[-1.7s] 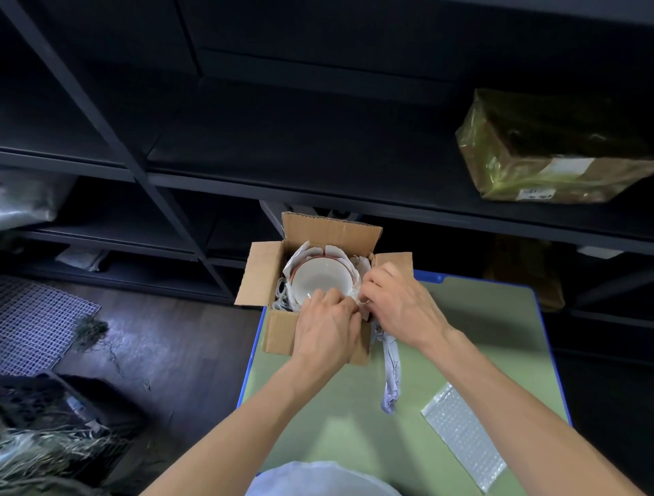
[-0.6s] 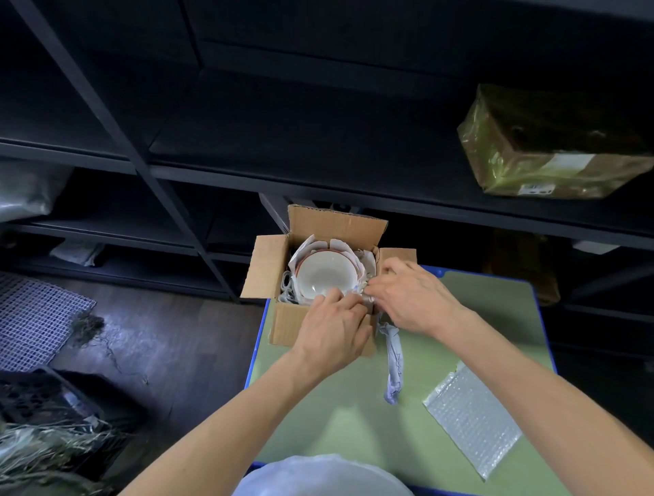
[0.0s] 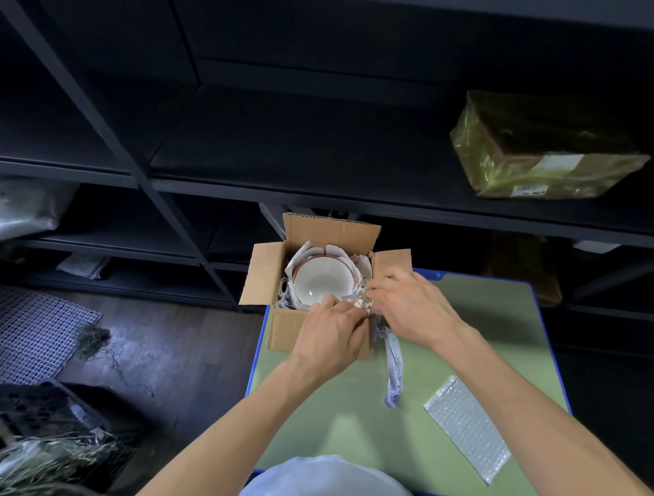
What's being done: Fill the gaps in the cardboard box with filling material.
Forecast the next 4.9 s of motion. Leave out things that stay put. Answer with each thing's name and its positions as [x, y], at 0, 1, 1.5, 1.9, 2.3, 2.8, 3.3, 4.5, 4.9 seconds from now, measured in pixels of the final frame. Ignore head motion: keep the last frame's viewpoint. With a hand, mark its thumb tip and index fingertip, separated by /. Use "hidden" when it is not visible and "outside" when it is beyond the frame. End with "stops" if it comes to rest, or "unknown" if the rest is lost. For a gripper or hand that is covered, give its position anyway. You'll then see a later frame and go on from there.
crumpled white paper ball: hidden [413, 291] [409, 291] [437, 323] [465, 360] [387, 342] [316, 296] [280, 295] [276, 295]
left hand: [363, 320]/[359, 326] [413, 358]/[414, 341] [416, 374]/[413, 353] [416, 381]/[417, 361] [452, 365]/[441, 325] [376, 335]/[382, 320] [283, 298]/[293, 278] [277, 280]/[283, 281] [283, 291]/[283, 288]
right hand: [384, 304]/[368, 297] [442, 334]/[425, 314] [406, 314]/[396, 289] [441, 336]/[432, 325] [454, 371]/[455, 358] [381, 350]/[387, 336] [319, 303]/[323, 294] [300, 303]/[288, 289] [294, 303]/[289, 299]

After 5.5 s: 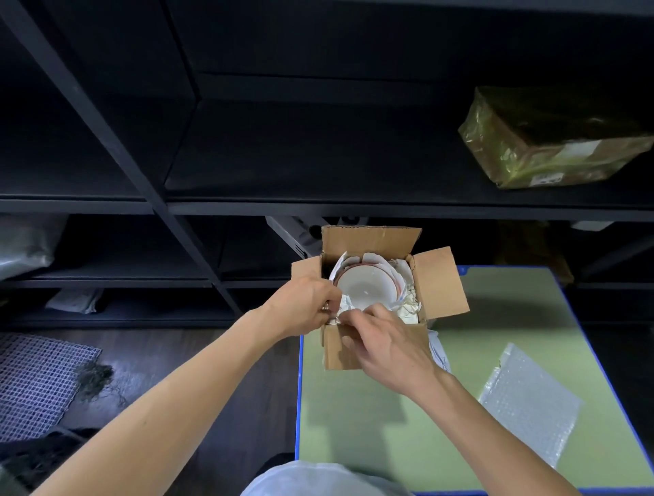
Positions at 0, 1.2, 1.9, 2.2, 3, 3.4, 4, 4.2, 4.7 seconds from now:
small crumpled white paper wad: [432, 314] [432, 314] [432, 314] [432, 314] [432, 314] [432, 314] [441, 326] [465, 343] [485, 349]
left hand: [328, 310]/[333, 310] [326, 330]/[329, 322] [320, 337]/[332, 322] [324, 332]/[338, 318] [421, 348]/[428, 345] [474, 370]/[473, 354] [451, 380]/[444, 351] [462, 381]/[453, 354] [491, 358]/[485, 338]
right hand: [349, 333]/[344, 318] [338, 333]/[340, 329] [339, 330]/[343, 329] [354, 332]/[346, 322] [449, 352]/[433, 344] [481, 344]/[465, 329] [461, 335]/[453, 326] [493, 348]/[475, 333] [500, 355]/[490, 342]

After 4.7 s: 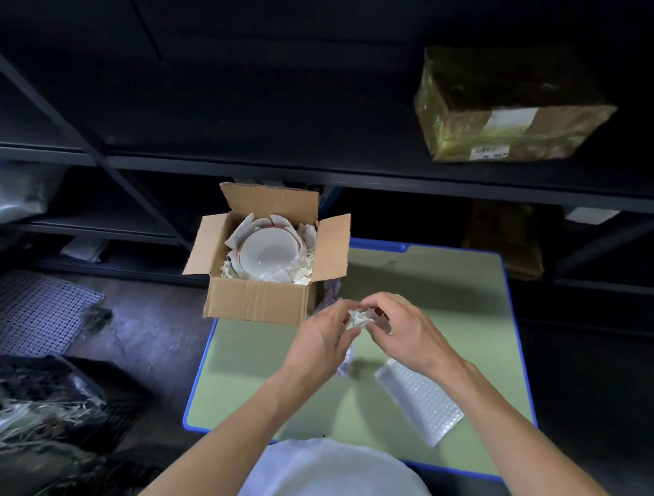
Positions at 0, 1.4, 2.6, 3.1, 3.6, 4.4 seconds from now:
small crumpled white paper wad: [363, 318] [256, 222] [240, 223] [246, 224] stops
left hand: [358, 325]/[360, 306] [246, 235]/[243, 233] [229, 231]/[229, 228] [232, 223]/[228, 229] [233, 220]/[232, 227] [231, 237]/[230, 249]
right hand: [370, 324]/[363, 310] [272, 216]/[257, 203] [255, 223]/[231, 208] [264, 242]/[258, 230] [267, 234]/[259, 229] [269, 249]/[257, 230]

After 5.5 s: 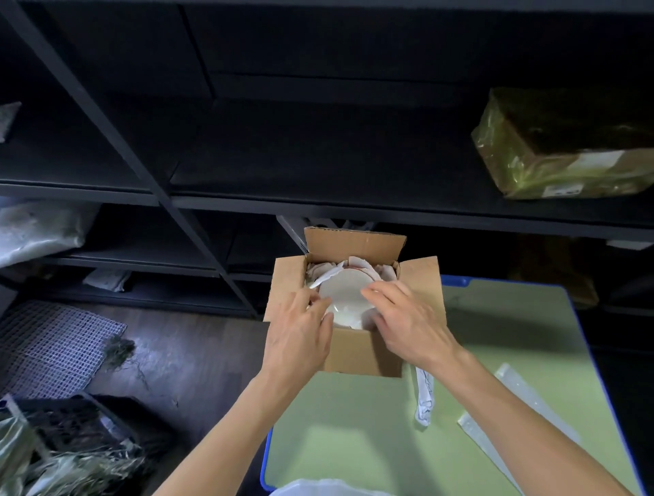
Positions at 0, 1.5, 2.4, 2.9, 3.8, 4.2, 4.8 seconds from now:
left hand: [323, 312]/[325, 303] [424, 384]/[429, 378] [335, 310]/[317, 276] [336, 316]/[314, 276] [344, 317]/[323, 275] [347, 320]/[336, 293] [426, 385]/[432, 385]
right hand: [380, 315]/[367, 294] [447, 381]/[433, 371] [340, 315]/[343, 277] [333, 314]/[346, 292] [337, 311]/[340, 300] [367, 317]/[361, 297] [451, 378]/[436, 365]

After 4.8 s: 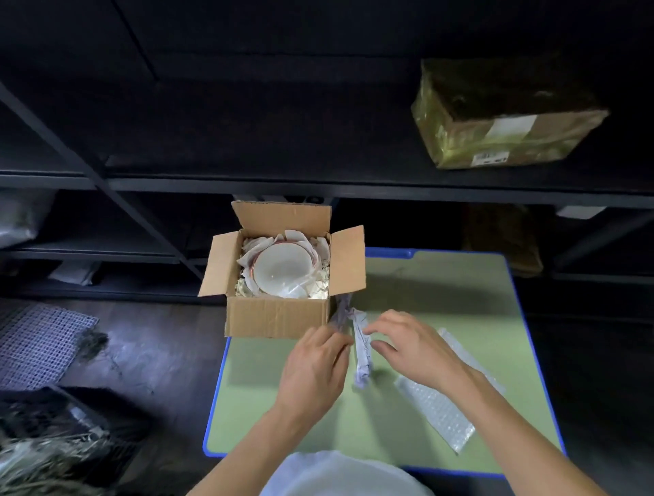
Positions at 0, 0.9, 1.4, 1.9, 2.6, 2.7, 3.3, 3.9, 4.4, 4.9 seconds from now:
long twisted paper strip: [362, 349] [379, 359] [367, 332] [324, 274] [323, 262] [323, 262] [325, 269] stops
left hand: [344, 345]/[351, 346] [369, 362]/[370, 330] [353, 332]/[357, 326] [310, 269]/[321, 261] [310, 242]/[330, 228] [305, 244]/[325, 230] [318, 254]/[327, 243] [317, 287]/[327, 241] [328, 286]/[327, 240] [324, 280]/[328, 242]
right hand: [373, 339]/[363, 329] [395, 366]/[381, 343] [370, 340]/[367, 323] [325, 290]/[329, 277] [308, 291]/[317, 271] [309, 289]/[318, 273] [314, 315]/[320, 293] [313, 310]/[311, 303] [329, 283]/[325, 289] [327, 277]/[327, 284]

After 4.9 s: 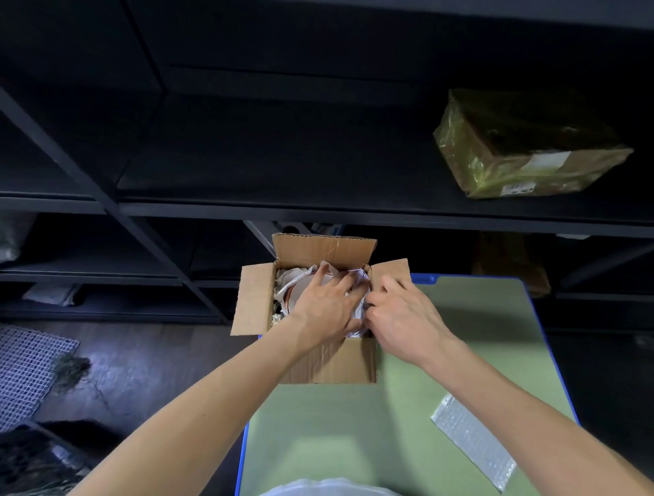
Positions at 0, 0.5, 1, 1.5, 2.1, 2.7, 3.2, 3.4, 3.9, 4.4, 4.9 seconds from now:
short twisted paper strip: [387, 354] [387, 354] [387, 354] [387, 354] [387, 354] [387, 351] [433, 426] [438, 425] [407, 409] [298, 348] [238, 303]
left hand: [366, 316]/[367, 274] [360, 319]/[364, 287] [365, 335]/[365, 320] [397, 356]/[397, 352] [408, 413]/[403, 385] [374, 414]/[362, 377] [398, 416]/[390, 370] [420, 428]/[406, 383] [393, 403]/[392, 378] [289, 350]/[285, 350] [231, 307]/[237, 312]
right hand: [375, 315]/[371, 320] [377, 323]/[369, 325] [391, 338]/[377, 334] [418, 353]/[413, 359] [415, 380]/[396, 361] [387, 378]/[383, 362] [442, 394]/[432, 393] [446, 399]/[439, 405] [412, 378]/[401, 384] [319, 331]/[297, 322] [288, 303]/[279, 290]

